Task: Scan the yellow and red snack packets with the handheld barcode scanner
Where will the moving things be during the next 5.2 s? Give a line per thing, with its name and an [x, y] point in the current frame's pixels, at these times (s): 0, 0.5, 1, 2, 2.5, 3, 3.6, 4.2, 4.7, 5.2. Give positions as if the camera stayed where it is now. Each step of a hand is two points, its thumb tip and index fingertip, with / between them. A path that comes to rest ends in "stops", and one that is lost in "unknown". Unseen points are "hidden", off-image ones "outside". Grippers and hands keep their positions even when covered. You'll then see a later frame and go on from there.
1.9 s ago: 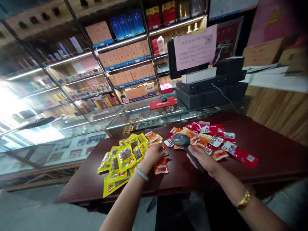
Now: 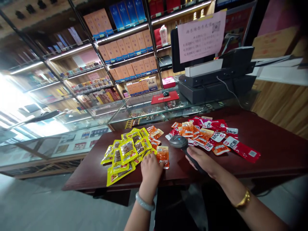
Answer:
black handheld barcode scanner: [184, 146] [191, 148] [196, 144] [188, 143] [189, 145] [189, 144] [191, 144] [187, 141] [190, 143] [190, 145]
orange snack packet: [163, 157] [172, 149] [176, 133] hidden hidden hidden hidden hidden hidden hidden
orange snack packet: [152, 131] [152, 131] [152, 131] [159, 135] [164, 131] hidden hidden hidden hidden hidden
orange snack packet: hidden hidden hidden hidden hidden hidden [160, 144] [168, 134] [175, 129] hidden
left hand: [165, 162]/[155, 160] [172, 152]/[166, 149] [180, 140]/[178, 136] [164, 142]/[162, 141] [160, 133]/[158, 133] unknown
right hand: [186, 147]/[187, 155] [194, 150]/[196, 158] [200, 145]/[198, 153] [191, 145]/[191, 152] [193, 146]/[191, 153] [192, 146]/[191, 153] [194, 145]/[193, 152] [190, 143]/[190, 150] [194, 144]/[193, 152] [192, 146]/[191, 153]

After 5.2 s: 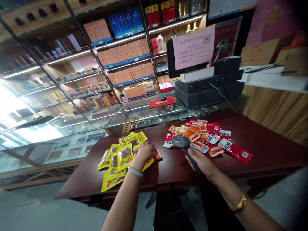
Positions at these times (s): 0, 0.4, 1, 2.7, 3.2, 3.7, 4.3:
black handheld barcode scanner: [186, 147] [185, 147] [184, 149] [162, 150] [174, 150] [173, 136] [166, 134]
orange snack packet: [157, 154] [159, 141] [161, 140] hidden hidden hidden hidden
yellow snack packet: hidden hidden hidden [137, 136] [137, 138] [150, 135] [148, 134]
left hand: [155, 155]/[154, 148] [160, 144]/[155, 140] [160, 134]/[159, 134] [141, 143]/[134, 143] [135, 134]/[139, 138] [146, 132]/[147, 136] [144, 132]/[146, 137]
right hand: [188, 148]/[188, 155] [187, 149]/[185, 155] [187, 151]/[187, 158] [162, 152]/[166, 157] [176, 152]/[181, 157] [173, 134]/[177, 141] [167, 134]/[170, 141]

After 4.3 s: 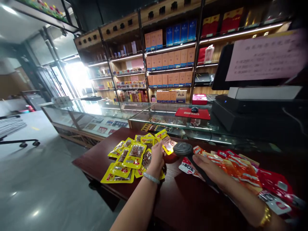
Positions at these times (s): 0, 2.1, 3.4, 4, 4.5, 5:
black handheld barcode scanner: [190, 153] [188, 163] [199, 156] [195, 158] [192, 161] [191, 162]
yellow snack packet: [166, 142] [197, 162] [197, 162] hidden hidden hidden
yellow snack packet: hidden [158, 177] [173, 159] [189, 171] stops
left hand: [163, 139]/[163, 145] outside [171, 164]/[161, 160] [155, 165]/[146, 154] [155, 166]/[144, 157] [154, 166]/[144, 158]
right hand: [192, 155]/[192, 164] [192, 163]/[191, 171] [201, 155]/[200, 165] [197, 159]/[197, 168] [195, 161]/[193, 168] [194, 163]/[189, 167]

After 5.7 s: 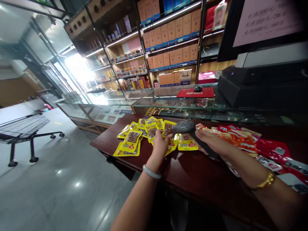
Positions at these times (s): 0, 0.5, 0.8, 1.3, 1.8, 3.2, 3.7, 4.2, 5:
black handheld barcode scanner: [191, 131] [188, 135] [187, 141] [185, 148] [182, 148] [182, 148] [183, 146] [173, 144] [169, 142]
yellow snack packet: [168, 130] [186, 128] stops
yellow snack packet: [171, 146] [162, 144] [165, 145] [165, 144] [192, 144] [189, 155] [189, 155] hidden hidden
yellow snack packet: hidden [151, 130] [151, 130] [151, 130] [151, 130] [160, 133] [156, 131] [172, 135] [172, 135]
left hand: [170, 134]/[165, 131] [161, 147]/[150, 145] [163, 149]/[153, 145] [162, 151]/[160, 145] [172, 144]/[172, 135] [165, 144]/[157, 139] [167, 146]/[162, 140] [156, 125]/[154, 119] [153, 123]/[151, 126]
right hand: [194, 131]/[198, 142] [190, 133]/[191, 144] [189, 143]/[191, 155] [186, 152]/[186, 162] [183, 151]/[181, 160] [185, 149]/[183, 159] [185, 148]/[182, 158] [176, 143]/[176, 154] [171, 142]/[171, 152]

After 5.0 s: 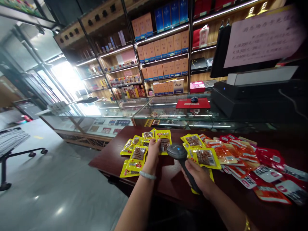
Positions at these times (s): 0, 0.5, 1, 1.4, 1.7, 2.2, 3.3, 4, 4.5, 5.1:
black handheld barcode scanner: [182, 158] [189, 155] [176, 161] [179, 158] [177, 157] [170, 166] [178, 159] [181, 153] [185, 150] [184, 152]
yellow snack packet: [164, 142] [169, 144] [174, 146] [174, 146] hidden hidden hidden hidden hidden hidden
yellow snack packet: [138, 157] [138, 157] [143, 152] [156, 154] [176, 149] [177, 152] hidden hidden hidden hidden
yellow snack packet: [129, 171] [129, 171] [129, 171] [129, 171] [129, 171] [142, 167] [180, 172] stops
yellow snack packet: hidden hidden hidden hidden hidden [147, 147] hidden [156, 138] [163, 144] [174, 153]
right hand: [185, 160]/[185, 169] [191, 158]/[189, 165] [178, 161]/[180, 171] [181, 158]/[179, 167] [179, 158]/[179, 168] [172, 166]/[174, 176] [180, 158]/[181, 169] [183, 153]/[183, 164] [187, 150]/[187, 159] [186, 151]/[185, 159]

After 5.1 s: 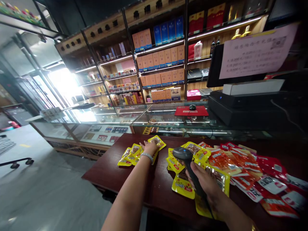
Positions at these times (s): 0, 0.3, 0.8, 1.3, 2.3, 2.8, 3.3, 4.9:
black handheld barcode scanner: [188, 162] [189, 162] [195, 159] [191, 160] [181, 167] [180, 169] [182, 165] [179, 165]
yellow snack packet: [157, 142] [167, 142] [164, 145] [164, 148] [200, 151] stops
yellow snack packet: hidden hidden hidden hidden [148, 158] [154, 153] [189, 155] [189, 155]
left hand: [161, 146]/[155, 141] [163, 150]/[159, 140] [162, 145]/[158, 147] [155, 152]/[151, 151] [141, 154]/[134, 153] [147, 152]/[141, 154] unknown
right hand: [190, 161]/[189, 170] [190, 161]/[190, 170] [198, 160]/[197, 171] [195, 162]/[193, 174] [184, 167]/[183, 177] [183, 171]/[182, 180] [185, 165]/[184, 175] [182, 166]/[182, 177]

